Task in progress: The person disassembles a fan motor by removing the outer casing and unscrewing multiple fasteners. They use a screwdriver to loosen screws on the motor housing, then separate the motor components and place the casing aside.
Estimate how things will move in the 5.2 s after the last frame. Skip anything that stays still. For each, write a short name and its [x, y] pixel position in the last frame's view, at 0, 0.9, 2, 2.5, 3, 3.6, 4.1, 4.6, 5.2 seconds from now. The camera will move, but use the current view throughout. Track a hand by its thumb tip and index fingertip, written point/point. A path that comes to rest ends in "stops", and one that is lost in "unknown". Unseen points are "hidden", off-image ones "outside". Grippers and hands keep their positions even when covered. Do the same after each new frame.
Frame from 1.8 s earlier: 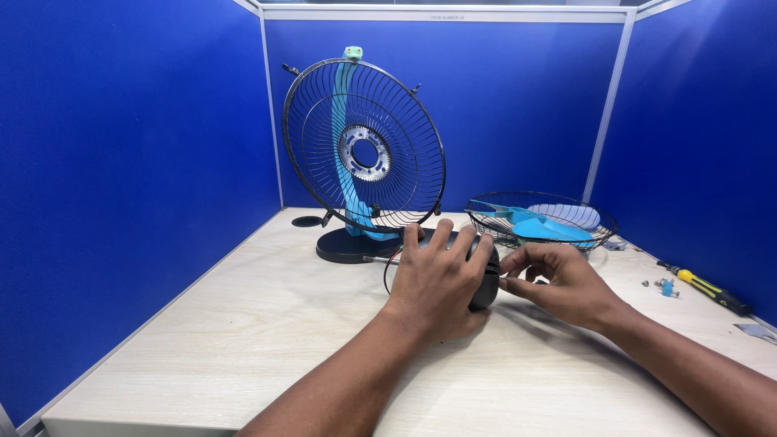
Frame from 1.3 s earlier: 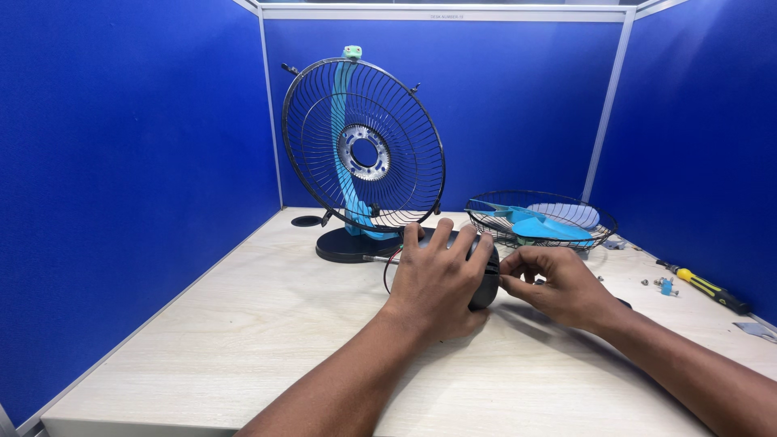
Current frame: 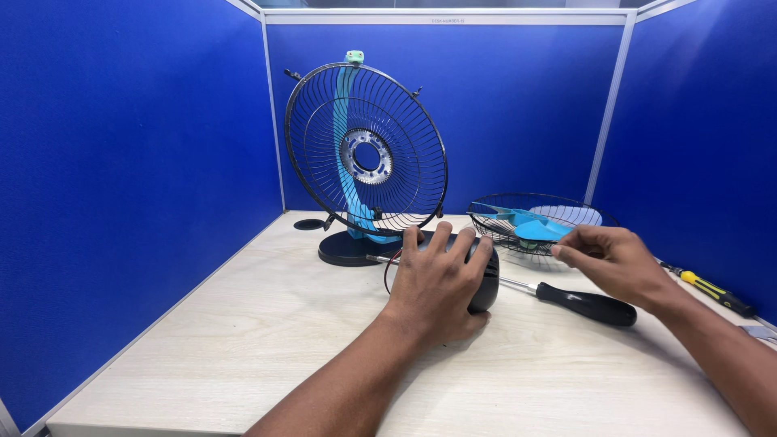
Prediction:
black motor casing: [467, 272] [459, 276] [444, 280] [453, 283] [495, 276] [497, 271] [496, 270] [493, 269] [490, 268]
brass-colored fan motor: hidden hidden hidden [402, 277] [367, 277] stops
fan stand with rear grille: [367, 157] [367, 157] [367, 157] [367, 157] [367, 157] [367, 157] [365, 156] [331, 147] [321, 139]
small metal screw: [554, 248] [617, 297] stops
left hand: [477, 322]/[482, 243] [461, 311]/[456, 236] [387, 283]/[389, 279] [391, 273]/[369, 290] [326, 289]/[322, 285] [302, 236]/[296, 238] [319, 207]/[312, 210] [282, 195]/[278, 193] [274, 184]/[270, 181]
right hand: [559, 253]/[560, 254] [627, 274]/[629, 268] [468, 311]/[458, 239] [468, 315]/[462, 244] [517, 304]/[497, 238] [514, 292]/[501, 238] [512, 290]/[502, 239] [509, 288]/[498, 236] [505, 288]/[494, 237]

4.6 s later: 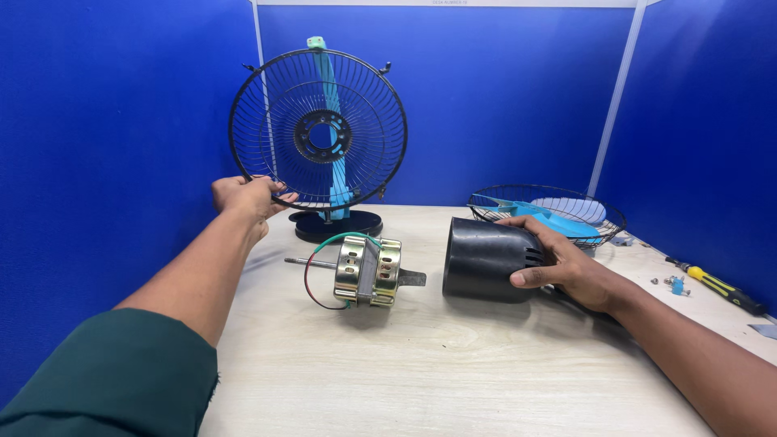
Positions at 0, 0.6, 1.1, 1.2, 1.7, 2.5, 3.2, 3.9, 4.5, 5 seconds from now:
black motor casing: [492, 261] [489, 260] [485, 257] [483, 258] [462, 235] [427, 230] [415, 199] [424, 199] stops
brass-colored fan motor: [368, 271] [368, 271] [368, 271] [368, 271] [368, 271] [368, 271] [368, 271] [368, 271] [393, 280] [409, 255]
fan stand with rear grille: [323, 136] [314, 127] [300, 138] stops
left hand: [276, 187]/[272, 184] [268, 175]/[264, 172] [260, 189]/[253, 185] [260, 186]/[249, 186] [281, 209]/[283, 226] [279, 214]/[283, 229] [288, 218]/[291, 234] [311, 203]/[337, 250] [373, 252]/[374, 287] [393, 294]/[406, 218]
right hand: [509, 281]/[498, 227] [505, 281]/[495, 228] [499, 279]/[500, 224] [496, 283]/[505, 225] [465, 232]/[472, 185] [432, 265]/[437, 204] [421, 224]/[425, 176] [430, 274]/[422, 243] [431, 295]/[422, 262] [449, 262]/[445, 242]

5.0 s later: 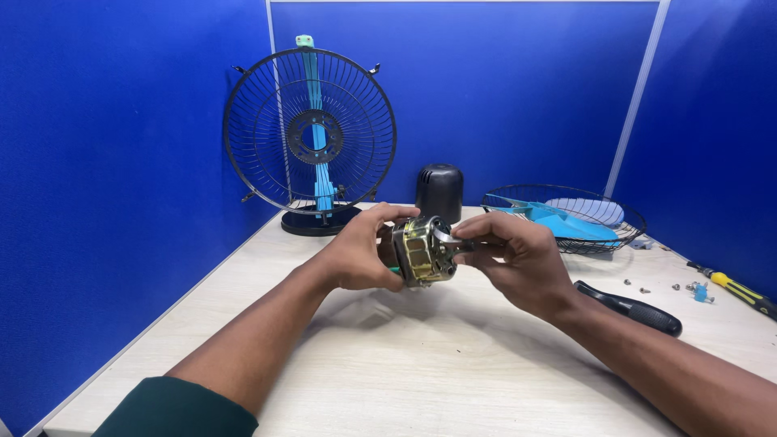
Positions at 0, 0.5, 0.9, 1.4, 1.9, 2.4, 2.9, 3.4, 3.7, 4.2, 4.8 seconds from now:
brass-colored fan motor: [420, 251] [406, 257] [407, 257] [392, 245] stops
black-handled screwdriver: [595, 294] [595, 294] [591, 294] [588, 294] [511, 259] [488, 263] [492, 251] stops
left hand: [404, 289]/[417, 215] [387, 288]/[415, 221] [410, 281]/[416, 227] [399, 267]/[390, 219] [398, 268]/[389, 220] [400, 268]/[387, 220] [403, 269]/[386, 221] stops
right hand: [461, 258]/[457, 238] [439, 285]/[429, 272] [469, 279]/[458, 265] [593, 314]/[581, 284] [515, 274]/[512, 255] [492, 276]/[486, 263] [497, 260]/[488, 245] [504, 263]/[506, 266] [501, 267]/[502, 261] [507, 257]/[511, 256] [507, 263]/[507, 250]

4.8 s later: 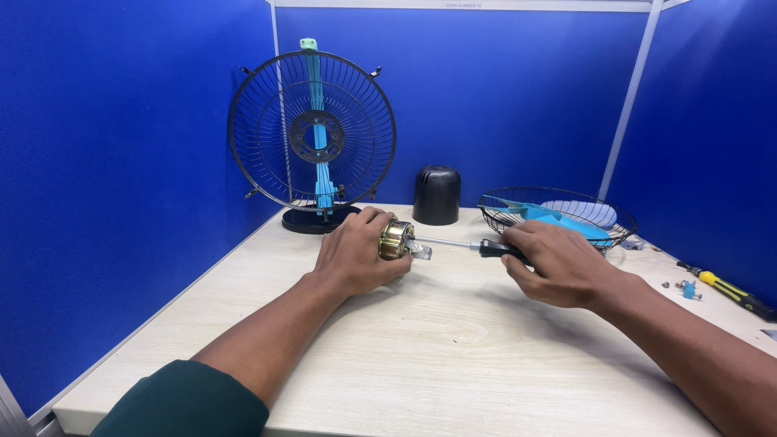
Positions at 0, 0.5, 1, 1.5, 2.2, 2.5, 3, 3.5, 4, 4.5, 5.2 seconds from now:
left hand: [408, 267]/[387, 222] [408, 268]/[387, 223] [408, 268]/[387, 223] [409, 267]/[388, 222] [408, 267]/[389, 222] [410, 268]/[389, 222] [409, 268]/[388, 221] [412, 259]/[389, 225] [406, 250]/[392, 229] stops
right hand: [507, 261]/[507, 248] [503, 269]/[510, 257] [499, 270]/[512, 259] [499, 271]/[512, 252] [505, 271]/[509, 261] [494, 271]/[509, 256] stops

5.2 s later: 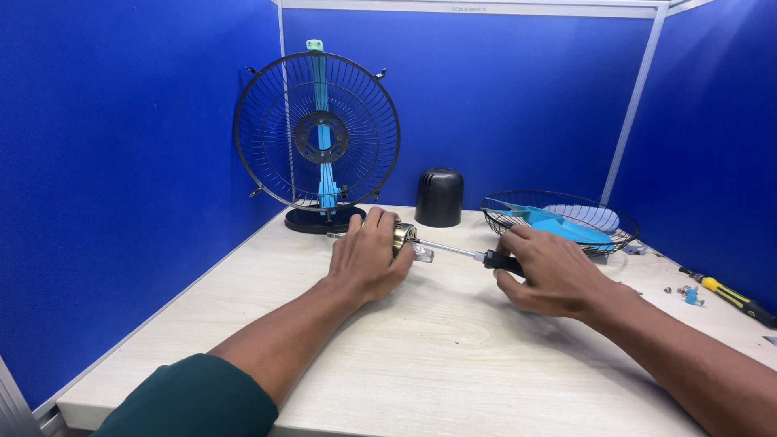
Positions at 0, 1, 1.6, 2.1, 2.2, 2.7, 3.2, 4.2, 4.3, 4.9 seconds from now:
black-handled screwdriver: [497, 260] [498, 256] [498, 260] [499, 263] [501, 264] [498, 273] [494, 269] [525, 273] stops
small metal screw: hidden hidden [415, 239] [419, 242] [422, 239] [646, 286] stops
left hand: [408, 251]/[393, 230] [408, 251]/[393, 229] [408, 251]/[393, 228] [408, 251]/[395, 228] [410, 251]/[395, 230] [409, 250]/[394, 228] [402, 250]/[389, 226] [392, 248]/[389, 228] [390, 250]/[389, 228] [391, 249]/[403, 218]
right hand: [498, 275]/[507, 265] [504, 271]/[512, 264] [497, 272]/[511, 257] [508, 275]/[518, 269] [509, 276]/[517, 266] [488, 279]/[504, 275] [483, 273]/[488, 258] [475, 255]/[466, 246] [485, 248]/[472, 242] [490, 258]/[473, 248]

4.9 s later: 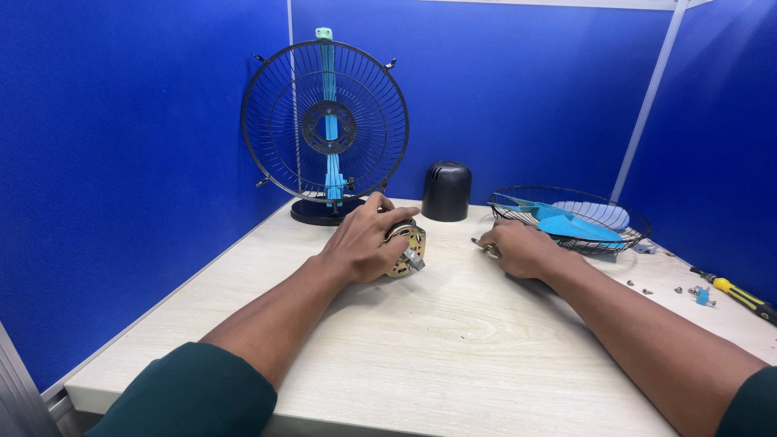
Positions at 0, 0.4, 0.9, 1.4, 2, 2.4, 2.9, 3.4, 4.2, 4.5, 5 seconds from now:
brass-colored fan motor: [399, 248] [398, 245] [391, 235] [375, 241] [380, 242] [386, 239] stops
black-handled screwdriver: [537, 270] [537, 270] [537, 270] [537, 270] [537, 270] [515, 265] [495, 260] [492, 261] [489, 261] [489, 253] [489, 249]
left hand: [399, 243]/[412, 211] [395, 245]/[412, 212] [386, 228]/[398, 205] [364, 248]/[375, 211] [376, 264]/[378, 214] [388, 264]/[382, 210] [394, 259]/[377, 211] stops
right hand: [499, 254]/[481, 244] [493, 252]/[491, 252] [570, 233]/[568, 234] [656, 284]/[643, 279] [560, 268]/[578, 266] [521, 276]/[521, 268] [509, 268]/[501, 267] [500, 273]/[494, 270] [491, 275]/[499, 272] [499, 270]/[502, 264] [499, 265]/[501, 260]

